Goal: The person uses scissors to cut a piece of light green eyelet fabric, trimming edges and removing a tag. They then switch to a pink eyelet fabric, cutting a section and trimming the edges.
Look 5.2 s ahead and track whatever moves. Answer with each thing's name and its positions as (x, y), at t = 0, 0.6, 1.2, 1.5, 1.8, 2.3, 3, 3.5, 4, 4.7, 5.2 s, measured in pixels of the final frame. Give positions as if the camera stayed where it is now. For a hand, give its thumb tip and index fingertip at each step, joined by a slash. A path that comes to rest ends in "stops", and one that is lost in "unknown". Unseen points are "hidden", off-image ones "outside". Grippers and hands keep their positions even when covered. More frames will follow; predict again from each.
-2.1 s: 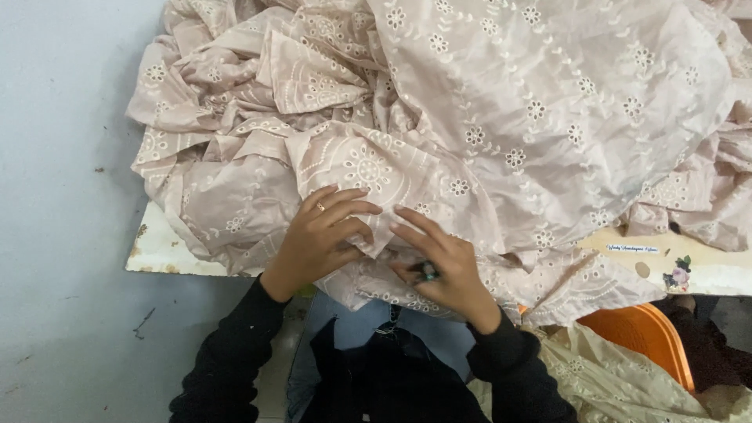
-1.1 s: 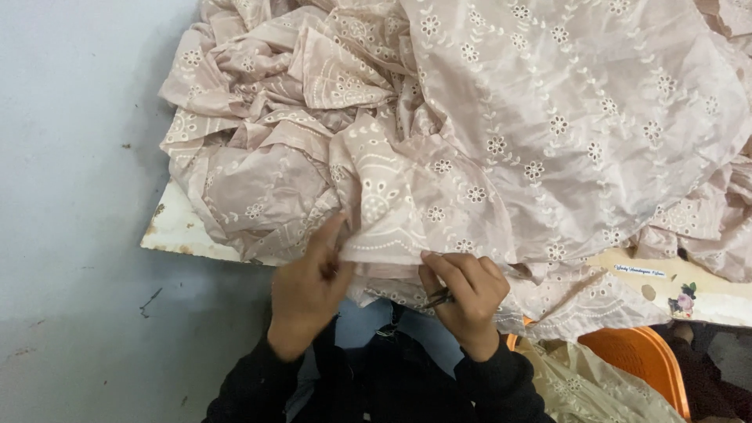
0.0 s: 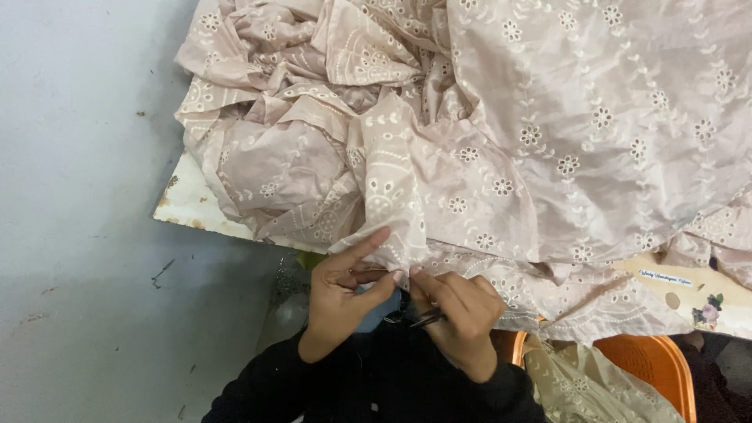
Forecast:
black and teal thread snips: (429, 316) (431, 285) (442, 294) (460, 332) (429, 291) (462, 274) (431, 311) (474, 269) (484, 274) (475, 272) (459, 275)
left hand: (399, 278)/(387, 231) (404, 286)/(394, 236) (402, 286)/(397, 242) (397, 281)/(387, 236) (379, 285)/(382, 245) (388, 282)/(378, 270) (398, 257)/(400, 266) (403, 257)/(413, 265) (416, 236)/(431, 232) (403, 249)/(420, 249) (406, 256)/(423, 256)
right hand: (411, 276)/(415, 273) (424, 282)/(430, 276) (421, 291)/(433, 276) (420, 313)/(424, 313) (420, 295)/(413, 260) (431, 264)/(430, 258) (396, 303)/(438, 303) (433, 260)/(451, 244) (443, 248)/(447, 239) (442, 278)/(457, 246) (437, 274)/(443, 264)

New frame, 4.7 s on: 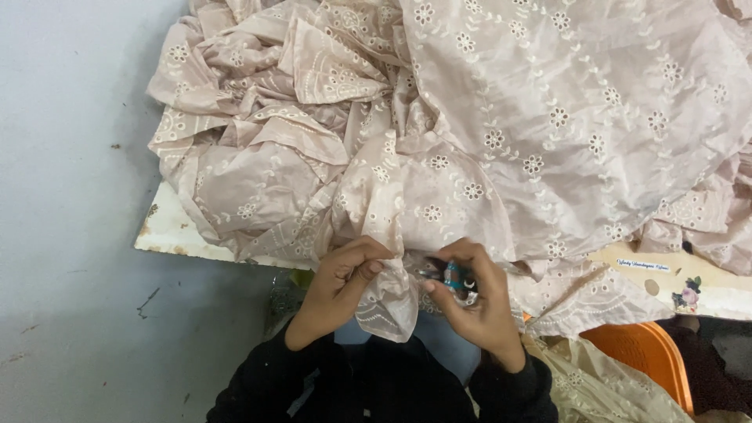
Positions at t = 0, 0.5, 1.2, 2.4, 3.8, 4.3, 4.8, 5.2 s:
black and teal thread snips: (452, 277) (437, 281) (428, 284) (633, 311) (577, 303) (571, 302) (566, 301) (587, 312)
pink eyelet embroidered garment: (531, 135) (530, 132) (531, 132) (478, 99) (398, 132) (398, 132) (398, 132) (395, 109)
left hand: (380, 260)/(399, 258) (383, 268)/(401, 265) (382, 271)/(394, 269) (163, 163)/(154, 135) outside/(560, 381) unknown
right hand: (422, 286)/(434, 253) (415, 282)/(421, 271) (411, 283)/(420, 278) (610, 276)/(580, 283) (561, 274)/(541, 285) (555, 276)/(535, 284) (550, 273)/(526, 284) (569, 280)/(538, 290)

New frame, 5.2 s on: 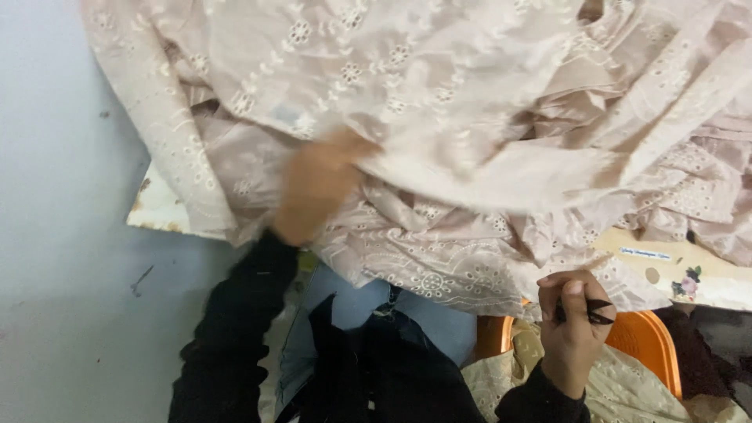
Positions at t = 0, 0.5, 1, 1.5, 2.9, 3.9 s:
black and teal thread snips: (590, 311) (574, 286) (514, 316) (450, 304) (466, 156) (481, 127)
pink eyelet embroidered garment: (394, 88) (325, 90) (331, 94) (346, 84) (359, 145) (373, 148)
left hand: (361, 160)/(359, 152) (162, 132)/(139, 94) (449, 338)/(451, 307) (418, 326)/(410, 271) outside outside
right hand: (573, 277)/(539, 287) (543, 254)/(549, 243) (482, 311)/(479, 296) (413, 298)/(426, 297) (443, 146)/(452, 148) (478, 116)/(477, 120)

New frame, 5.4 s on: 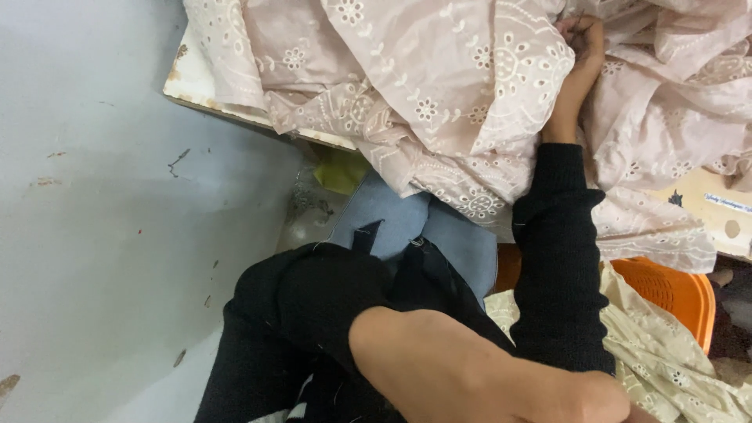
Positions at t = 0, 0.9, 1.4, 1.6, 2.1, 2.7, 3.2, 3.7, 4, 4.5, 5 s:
black and teal thread snips: (573, 42) (575, 48) (572, 47) (570, 44) (569, 48) (587, 106) (538, 202) (533, 199) (539, 226) (504, 226) (497, 229)
pink eyelet embroidered garment: (429, 56) (398, 6) outside outside outside outside outside outside outside outside outside
left hand: outside/(582, 414) (420, 165)/(470, 193) (418, 180)/(486, 215) (424, 177)/(485, 217) (339, 204)/(339, 206) (337, 223)/(353, 206) (447, 208)/(453, 180) (453, 192)/(431, 201) (459, 213)/(412, 197) (454, 213)/(414, 202) (464, 218)/(414, 202)
right hand: (548, 35)/(560, 33) (547, 37)/(561, 34) (545, 36)/(558, 35) (545, 34)/(556, 34) (541, 38)/(555, 32) (562, 84)/(566, 79) (480, 192)/(488, 180) (482, 185)/(484, 171) (482, 202)/(501, 179) (483, 222)/(494, 217) (476, 226)/(491, 215)

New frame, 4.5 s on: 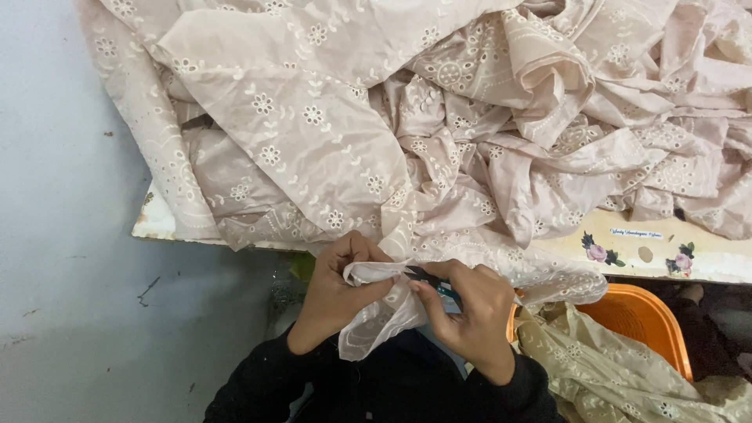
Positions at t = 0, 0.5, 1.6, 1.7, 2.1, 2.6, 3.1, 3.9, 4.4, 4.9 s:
black and teal thread snips: (432, 281) (428, 284) (419, 286) (417, 289) (433, 287) (424, 328) (439, 300) (464, 321) (460, 351) (463, 329)
pink eyelet embroidered garment: (305, 100) (302, 103) (297, 105) (298, 107) (299, 108) (303, 113) (300, 122) (303, 115) (302, 106) (302, 103)
left hand: (395, 278)/(358, 276) (401, 280)/(357, 276) (395, 291)/(370, 280) (395, 292)/(372, 281) (402, 296)/(374, 287) (387, 285)/(372, 283) (392, 283)/(373, 281) (410, 293)/(397, 307) (415, 288)/(397, 303) (408, 309)/(394, 323)
right hand: (413, 281)/(424, 275) (410, 285)/(422, 274) (399, 290)/(416, 278) (397, 291)/(414, 279) (408, 299)/(420, 272) (433, 327)/(400, 309) (425, 308)/(444, 280) (427, 313)/(425, 313) (422, 327)/(426, 312) (423, 312)/(421, 303)

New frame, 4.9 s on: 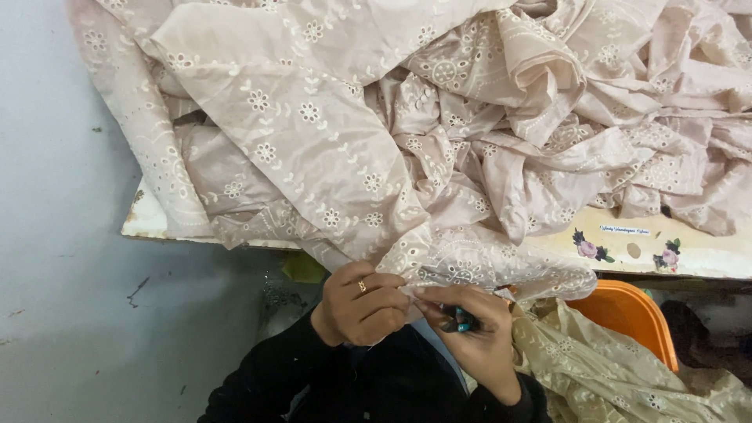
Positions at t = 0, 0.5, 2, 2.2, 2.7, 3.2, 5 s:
black and teal thread snips: (459, 322) (463, 322) (445, 301) (446, 301) (456, 308) hidden (603, 216)
pink eyelet embroidered garment: (301, 98) (301, 100) (302, 105) (299, 105) (299, 104) (432, 118) (439, 147)
left hand: (407, 302)/(392, 316) (409, 307)/(397, 316) (407, 288)/(408, 297) (406, 286)/(406, 295) (414, 294)/(409, 296) (358, 231)/(333, 198) (347, 167)/(373, 143)
right hand: (420, 306)/(419, 297) (419, 317)/(420, 310) (431, 298)/(445, 291) (433, 297)/(444, 292) (426, 309)/(450, 285) (672, 307)/(665, 293) (577, 191)/(597, 170)

